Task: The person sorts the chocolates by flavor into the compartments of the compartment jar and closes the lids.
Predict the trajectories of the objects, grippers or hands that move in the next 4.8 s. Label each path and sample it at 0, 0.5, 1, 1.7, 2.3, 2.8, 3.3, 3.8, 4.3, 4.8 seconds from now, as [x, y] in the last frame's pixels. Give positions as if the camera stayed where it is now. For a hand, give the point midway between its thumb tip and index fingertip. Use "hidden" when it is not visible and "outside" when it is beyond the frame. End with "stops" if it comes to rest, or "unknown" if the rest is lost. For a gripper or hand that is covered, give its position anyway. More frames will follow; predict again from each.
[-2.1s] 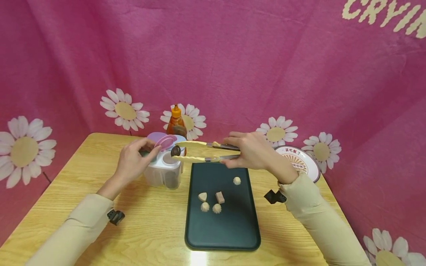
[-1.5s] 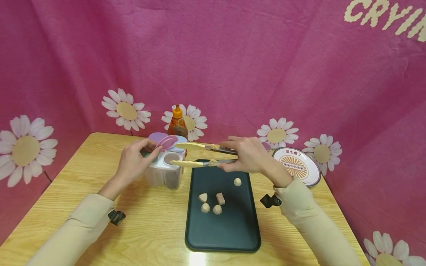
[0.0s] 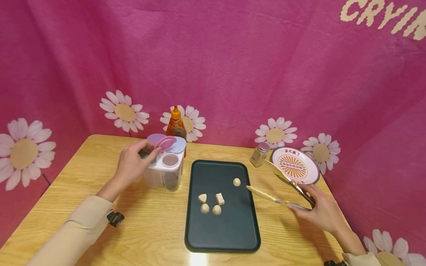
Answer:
yellow-tipped metal tongs: [290, 193] [294, 200] [291, 201] [290, 204] [296, 207] stops
left hand: [164, 149] [164, 149] [164, 149] [164, 149] [164, 149] [164, 149] [164, 150] [165, 152] [168, 159] [170, 166]
right hand: [292, 194] [298, 200] [295, 202] [293, 198] [249, 179] [212, 161] [188, 147] [179, 147] [181, 156] [181, 164]

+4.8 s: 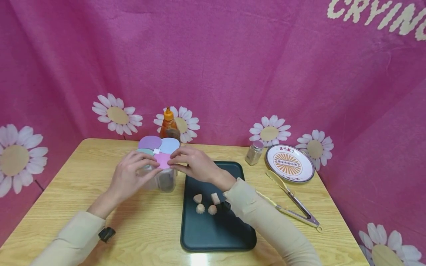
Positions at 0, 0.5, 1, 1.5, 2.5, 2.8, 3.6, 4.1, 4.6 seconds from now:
clear compartment jar with pastel flip lids: [158, 166] [158, 166] [158, 165] [159, 166] [155, 174] [153, 173] [156, 173] stops
left hand: [164, 167] [164, 168] [163, 166] [164, 162] [158, 168] [158, 174] [160, 168] [163, 165] [158, 176]
right hand: [175, 165] [175, 167] [176, 162] [172, 150] [172, 167] [171, 163] [173, 171] stops

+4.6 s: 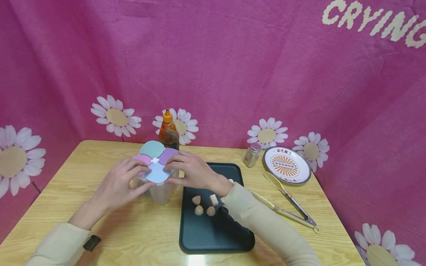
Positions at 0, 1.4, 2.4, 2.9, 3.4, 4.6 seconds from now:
left hand: [157, 176] [159, 173] [155, 163] stops
right hand: [171, 175] [169, 173] [170, 161] [170, 155] [180, 155] [273, 192]

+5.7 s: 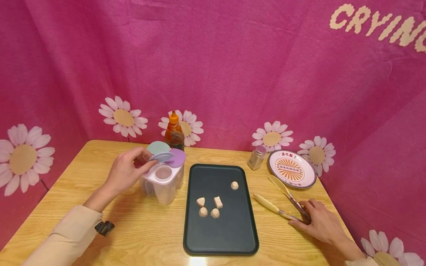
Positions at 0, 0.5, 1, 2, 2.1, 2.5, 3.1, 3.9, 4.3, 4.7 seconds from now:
yellow-tipped metal tongs: [288, 206] [288, 204] [289, 200] [265, 193] [264, 193] [261, 192] [255, 188] [223, 178] [208, 171] [200, 169]
round white chocolate: [234, 185] [234, 185] [234, 185] [234, 185] [234, 185] [233, 185] [225, 180] [186, 173] [169, 169] [163, 170]
right hand: [293, 210] [295, 207] [293, 200] [274, 195] [273, 194] [271, 194] [267, 189] [237, 178] [221, 170] [214, 170]

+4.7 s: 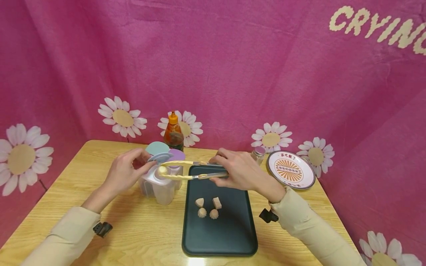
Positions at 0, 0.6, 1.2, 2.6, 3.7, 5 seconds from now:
yellow-tipped metal tongs: [200, 170] [212, 172] [244, 189] [246, 200] [244, 192] [202, 171]
rectangular white chocolate: [217, 202] [217, 202] [217, 202] [217, 199] [213, 186] [165, 170]
right hand: [214, 170] [227, 173] [255, 189] [255, 201] [257, 193] [217, 171]

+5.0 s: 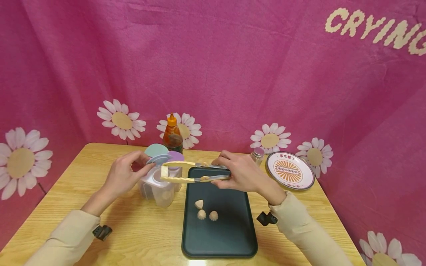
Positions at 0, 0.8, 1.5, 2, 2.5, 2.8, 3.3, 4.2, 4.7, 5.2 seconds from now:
yellow-tipped metal tongs: [201, 172] [218, 175] [246, 196] [246, 215] [246, 220] [245, 221] [245, 217] [226, 185] [204, 174] [199, 173]
rectangular white chocolate: [164, 171] [160, 197] stops
round ridged white chocolate: [214, 216] [214, 216] [214, 216] [214, 216] [214, 216] [213, 215] [213, 211] [188, 179] [166, 172] [161, 172]
right hand: [216, 172] [231, 176] [258, 197] [258, 216] [257, 221] [256, 221] [257, 218] [238, 186] [218, 175] [213, 174]

